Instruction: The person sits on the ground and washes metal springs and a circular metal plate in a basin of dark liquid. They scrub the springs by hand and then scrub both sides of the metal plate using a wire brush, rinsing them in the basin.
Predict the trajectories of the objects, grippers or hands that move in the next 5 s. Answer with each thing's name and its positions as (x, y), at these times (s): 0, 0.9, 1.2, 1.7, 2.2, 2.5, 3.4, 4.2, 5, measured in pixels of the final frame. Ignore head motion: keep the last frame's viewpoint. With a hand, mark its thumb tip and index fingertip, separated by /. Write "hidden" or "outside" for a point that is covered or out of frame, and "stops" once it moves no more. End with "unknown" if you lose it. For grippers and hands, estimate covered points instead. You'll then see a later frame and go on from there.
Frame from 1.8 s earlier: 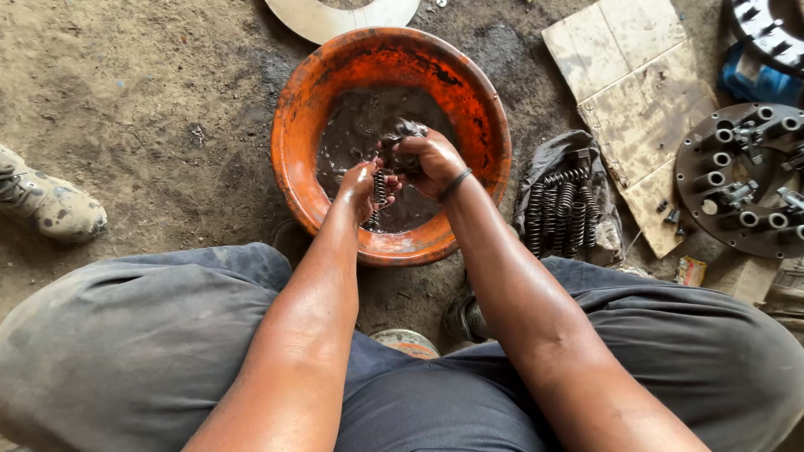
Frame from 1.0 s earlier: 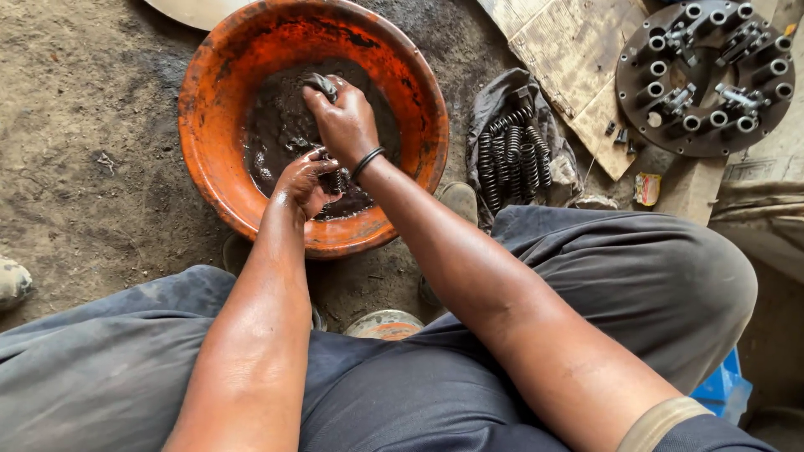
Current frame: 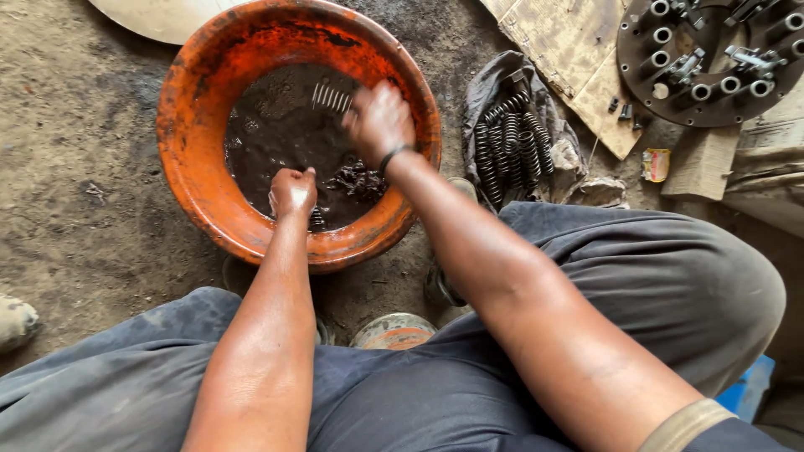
dark wet scrubbing rag: (359, 180) (359, 180) (359, 180) (323, 188) (322, 184) (334, 174) (272, 200) (348, 148) (338, 189)
metal coil spring: (333, 98) (520, 124) hidden hidden hidden hidden hidden hidden hidden
metal coil spring: (315, 216) hidden hidden hidden (303, 189) (299, 185) (337, 156) (341, 164) (292, 188)
left hand: (313, 167)/(304, 178) (314, 198)/(303, 183) (316, 205)/(311, 180) (307, 203)/(303, 194) (302, 194)/(294, 169) (297, 187)/(286, 168) (322, 138)/(338, 132) (330, 128)/(353, 139) (256, 154)/(290, 176)
right hand: (348, 114)/(366, 100) (510, 128)/(534, 138) (479, 61)/(486, 60) (353, 203)/(346, 193) (349, 202)/(347, 190) (360, 216)/(351, 204) (342, 117)/(350, 115) (353, 117)/(364, 123) (353, 217)/(349, 206)

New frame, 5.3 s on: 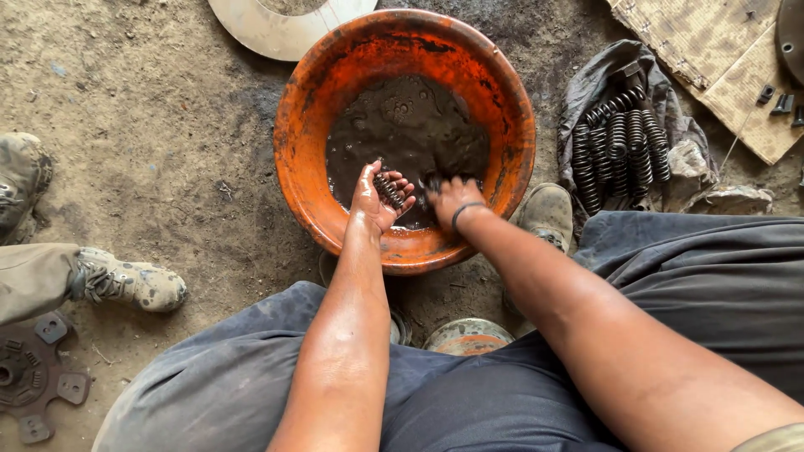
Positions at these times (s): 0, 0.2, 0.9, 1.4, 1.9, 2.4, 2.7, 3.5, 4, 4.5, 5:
dark wet scrubbing rag: (431, 191) (419, 209) (438, 141) (410, 153) (449, 178) (445, 173) (440, 192) (423, 200) (424, 143) (441, 165) (447, 176)
metal coil spring: (389, 191) (387, 191) (434, 160) (407, 158) (417, 187) (396, 190) (398, 188) (398, 179) (414, 170) (433, 160) (431, 168)
left hand: (376, 161)/(394, 176) (375, 166)/(392, 172) (414, 131)/(431, 122) (394, 124)/(417, 125) (415, 151)/(420, 151) (378, 146)/(396, 172) (393, 149)/(402, 169) (384, 152)/(398, 163) (419, 147)/(430, 152) (427, 145)/(425, 162) (433, 158)/(424, 176)
right hand: (445, 224)/(431, 194) (426, 218)/(416, 206) (437, 124)/(448, 123) (408, 143)/(422, 146) (455, 142)/(466, 151) (454, 204)/(452, 179) (449, 196)/(450, 180) (428, 197)/(423, 189) (415, 141)/(434, 140) (437, 141)/(433, 144) (437, 147)/(430, 153)

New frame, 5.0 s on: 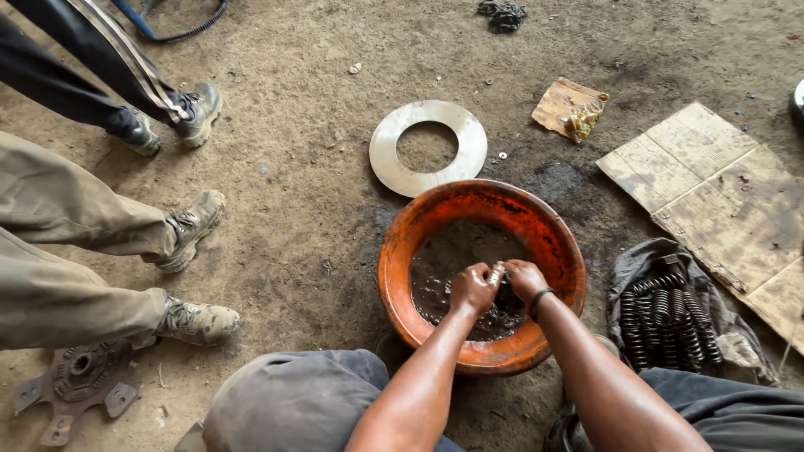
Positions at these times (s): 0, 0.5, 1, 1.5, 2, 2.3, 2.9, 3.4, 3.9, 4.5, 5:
dark wet scrubbing rag: (506, 289) (494, 295) (496, 311) (489, 324) (492, 307) (493, 329) (479, 270) (503, 276) (499, 277) (495, 293) (490, 323)
metal coil spring: (495, 275) (482, 289) (470, 301) (464, 313) (469, 314) hidden hidden hidden (492, 275) (465, 305) (461, 307)
left hand: (499, 266)/(488, 281) (480, 266)/(481, 278) (469, 281)/(460, 298) (461, 290)/(456, 292) (465, 291)/(453, 297) (463, 289)/(447, 290) (478, 271)/(483, 274) (500, 264)/(497, 269) (493, 267)/(488, 271) (468, 291)/(467, 300) (463, 284)/(466, 293)
right hand: (503, 263)/(495, 267) (488, 273)/(486, 280) (498, 295)/(505, 290) (497, 319)/(495, 308) (502, 316)/(495, 301) (495, 334)/(488, 326) (481, 271)/(492, 274) (510, 260)/(511, 260) (501, 268)/(500, 274) (506, 279)/(510, 276) (502, 316)/(504, 306)

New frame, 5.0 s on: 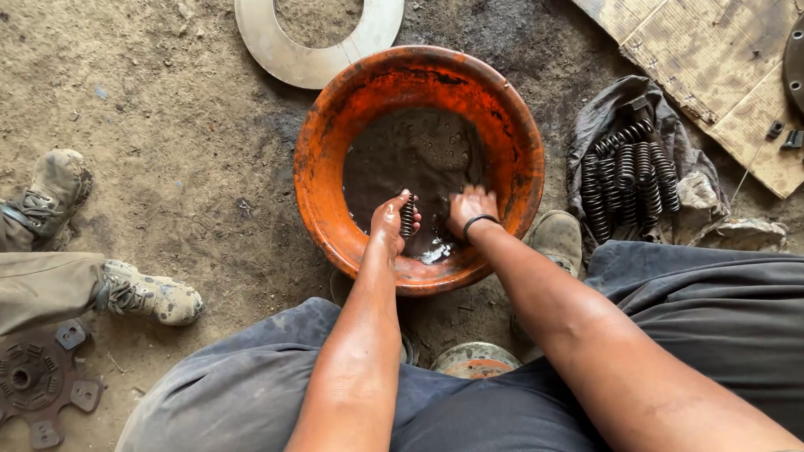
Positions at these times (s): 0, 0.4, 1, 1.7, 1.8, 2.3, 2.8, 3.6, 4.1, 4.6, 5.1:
dark wet scrubbing rag: (445, 216) (438, 229) (410, 181) (419, 161) (418, 159) (479, 162) (434, 213) (469, 199) (469, 199) (469, 199) (458, 178)
metal coil spring: (408, 216) (403, 213) (410, 193) (434, 202) (433, 203) (441, 194) (425, 191) (687, 157) (685, 164) hidden hidden
left hand: (405, 191)/(411, 199) (395, 189)/(403, 196) (406, 180)/(413, 176) (431, 190)/(424, 177) (436, 193)/(432, 178) (446, 203)/(445, 185) (425, 183)/(414, 192) (440, 198)/(422, 179) (437, 201)/(420, 180) (444, 211)/(413, 183) (428, 210)/(406, 182)
right hand: (454, 215)/(456, 202) (439, 234)/(434, 226) (392, 192)/(399, 186) (403, 195)/(395, 186) (400, 188)/(395, 185) (462, 185)/(474, 174) (429, 214)/(441, 201) (742, 158)/(726, 160) (704, 193)/(700, 196) (705, 113)/(719, 106) (449, 215)/(451, 183)

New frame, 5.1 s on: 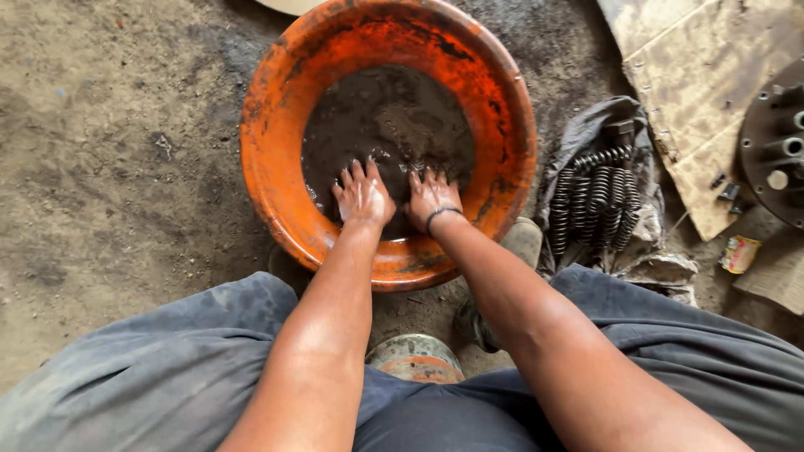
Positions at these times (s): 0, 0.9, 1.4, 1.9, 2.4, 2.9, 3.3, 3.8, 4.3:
dark wet scrubbing rag: (427, 169) (419, 140) (428, 157) (398, 137) (446, 124) (393, 136) (429, 132) (445, 141) (412, 175)
metal coil spring: hidden hidden (355, 184) (354, 140) (424, 130) (382, 129) (412, 137) (424, 171) (375, 167)
left hand: (386, 198)/(366, 160) (357, 165)/(352, 147) (362, 160)/(360, 155) (355, 97)/(364, 111) (412, 108)/(419, 115) (378, 103)/(387, 97) (408, 115)/(418, 116) (426, 128)/(430, 132) (358, 127)/(370, 138)
right hand: (408, 208)/(415, 172) (403, 184)/(406, 145) (416, 190)/(415, 174) (397, 139)/(391, 129) (444, 103)/(445, 111) (388, 132)/(402, 123) (424, 119)/(433, 125) (445, 125)/(449, 137) (408, 174)/(421, 164)

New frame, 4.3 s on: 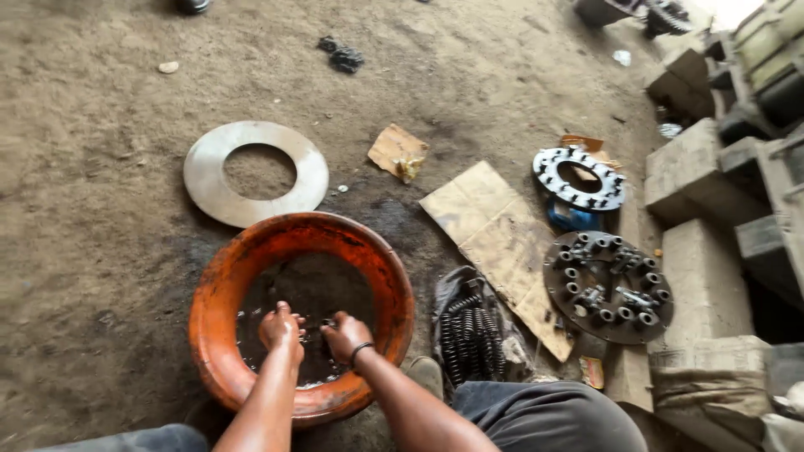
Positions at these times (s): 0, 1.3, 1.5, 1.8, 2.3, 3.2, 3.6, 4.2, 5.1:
dark wet scrubbing rag: (329, 326) (339, 317) (322, 355) (302, 311) (334, 302) (343, 332) (336, 340) (326, 355) (321, 364)
metal coil spring: (299, 330) (290, 323) (289, 322) (289, 324) (328, 312) (327, 319) (299, 333) (306, 357) (287, 326)
left hand: (286, 299)/(295, 308) (299, 320)/(292, 327) (298, 319)/(296, 324) (289, 300)/(300, 307) (323, 292)/(330, 292) (338, 313)/(321, 319) (308, 326)/(293, 326) (300, 319)/(297, 332) (296, 315)/(288, 321)
right hand: (327, 328)/(337, 322) (339, 357)/(331, 326) (329, 368)/(318, 355) (302, 312)/(307, 307) (340, 285)/(347, 288) (347, 313)/(352, 313) (336, 368)/(331, 343) (326, 376)/(318, 364) (327, 377)/(318, 364)

